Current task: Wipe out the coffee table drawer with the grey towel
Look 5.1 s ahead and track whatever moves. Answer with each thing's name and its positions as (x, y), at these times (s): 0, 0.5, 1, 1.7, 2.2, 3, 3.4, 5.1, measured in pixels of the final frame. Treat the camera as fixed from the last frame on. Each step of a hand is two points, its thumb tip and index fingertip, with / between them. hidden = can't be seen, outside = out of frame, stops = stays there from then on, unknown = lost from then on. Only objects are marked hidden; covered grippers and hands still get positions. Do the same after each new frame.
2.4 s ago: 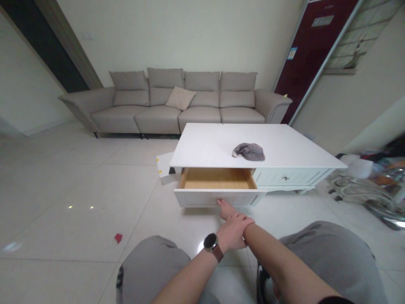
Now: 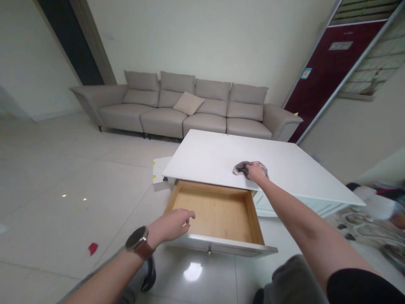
grey patterned towel: (248, 169) (227, 211) (223, 217) (222, 211) (225, 200) (214, 201) (206, 202) (223, 212)
left hand: (186, 224)/(194, 221) (214, 227)/(208, 189) unknown
right hand: (246, 168)/(246, 169) (238, 208)/(234, 205) (239, 199)/(229, 206) (229, 205)/(226, 201) (243, 197)/(243, 188) (237, 194)/(239, 188) (229, 201)/(224, 206) (229, 204)/(223, 199)

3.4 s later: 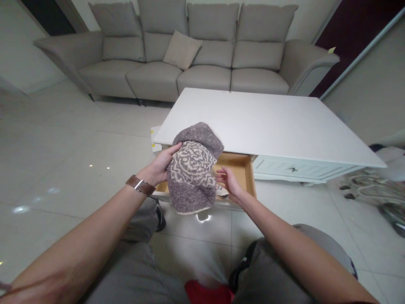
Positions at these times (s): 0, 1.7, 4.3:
grey patterned towel: (194, 168) (213, 178) (221, 181)
left hand: (185, 146)/(193, 151) (203, 163)/(211, 165) (185, 148)/(186, 153)
right hand: (221, 167)/(217, 172) (219, 170)/(214, 165) (259, 152)/(252, 153)

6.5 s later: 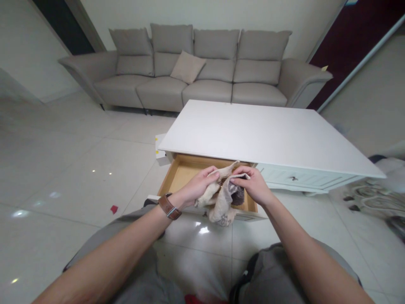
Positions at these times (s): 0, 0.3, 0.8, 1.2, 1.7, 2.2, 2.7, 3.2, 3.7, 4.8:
grey patterned towel: (223, 193) (222, 196) (222, 194) (223, 199) (218, 195) (220, 186) (232, 183) (219, 184) (199, 173) (224, 183)
left hand: (225, 173)/(219, 178) (227, 176)/(220, 180) (222, 172)/(224, 177) (225, 182)/(225, 174) (220, 180)/(220, 180) (200, 176)/(202, 180) (201, 177)/(200, 178) (186, 175)/(193, 173) (141, 147)/(152, 135) (122, 98)/(142, 100)
right hand: (229, 180)/(233, 178) (230, 183)/(233, 180) (233, 173)/(233, 173) (230, 175)/(234, 176) (223, 172)/(225, 174) (240, 162)/(251, 160) (261, 146)/(273, 143) (260, 151)/(270, 150) (299, 152)/(298, 130) unknown

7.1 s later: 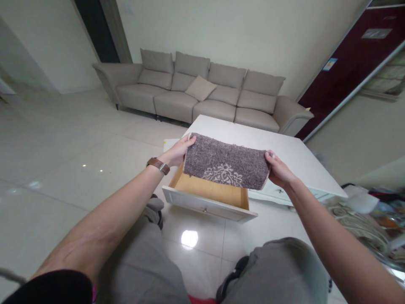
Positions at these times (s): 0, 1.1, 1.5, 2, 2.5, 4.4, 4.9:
grey patterned towel: (226, 162) (236, 197) (221, 182) (216, 188) (205, 188) (192, 171) (195, 170)
white-fronted wooden drawer: (210, 193) (210, 193) (210, 193) (210, 193) (210, 193) (215, 186) (212, 187)
left hand: (199, 138)/(199, 139) (234, 150)/(236, 146) (224, 154)/(221, 157) (214, 170)/(213, 175) (213, 180)/(213, 178) (193, 171)/(190, 165) unknown
right hand: (264, 153)/(265, 158) (235, 162)/(237, 162) (242, 167)/(238, 167) (225, 179)/(228, 181) (212, 182)/(215, 182) (224, 211)/(222, 201) (218, 210)/(211, 206)

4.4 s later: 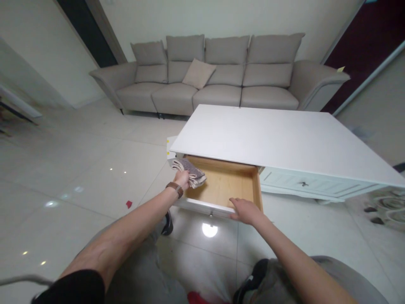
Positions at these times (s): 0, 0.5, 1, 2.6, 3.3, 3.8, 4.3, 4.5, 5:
grey patterned towel: (192, 172) (197, 169) (202, 167) (239, 179) (199, 167) (218, 169) (249, 175) (250, 174) (241, 173)
white-fronted wooden drawer: (219, 187) (217, 191) (217, 191) (214, 189) (213, 189) (210, 190) stops
right hand: (232, 217)/(229, 205) (226, 216)/(218, 210) (225, 215)/(216, 208) (224, 214)/(216, 209) (223, 214)/(215, 208) (221, 213)/(216, 211) (223, 213)/(223, 213) (223, 212)/(223, 213) (223, 214)/(220, 212)

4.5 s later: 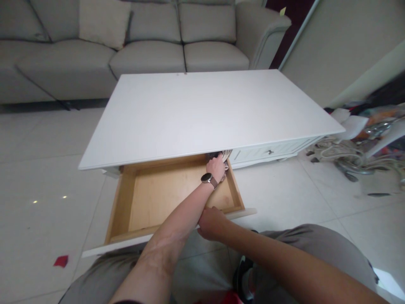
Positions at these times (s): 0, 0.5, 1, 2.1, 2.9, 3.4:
grey patterned towel: (219, 160) (209, 163) (170, 170) (153, 172) (163, 169) hidden
white-fronted wooden drawer: (173, 200) (175, 200) (180, 195) stops
left hand: (223, 164)/(223, 158) (209, 166)/(209, 163) (169, 171)/(169, 169) (157, 168)/(152, 168) (168, 166)/(162, 163) unknown
right hand: (200, 226)/(200, 223) (200, 227)/(196, 224) (197, 231)/(190, 224) stops

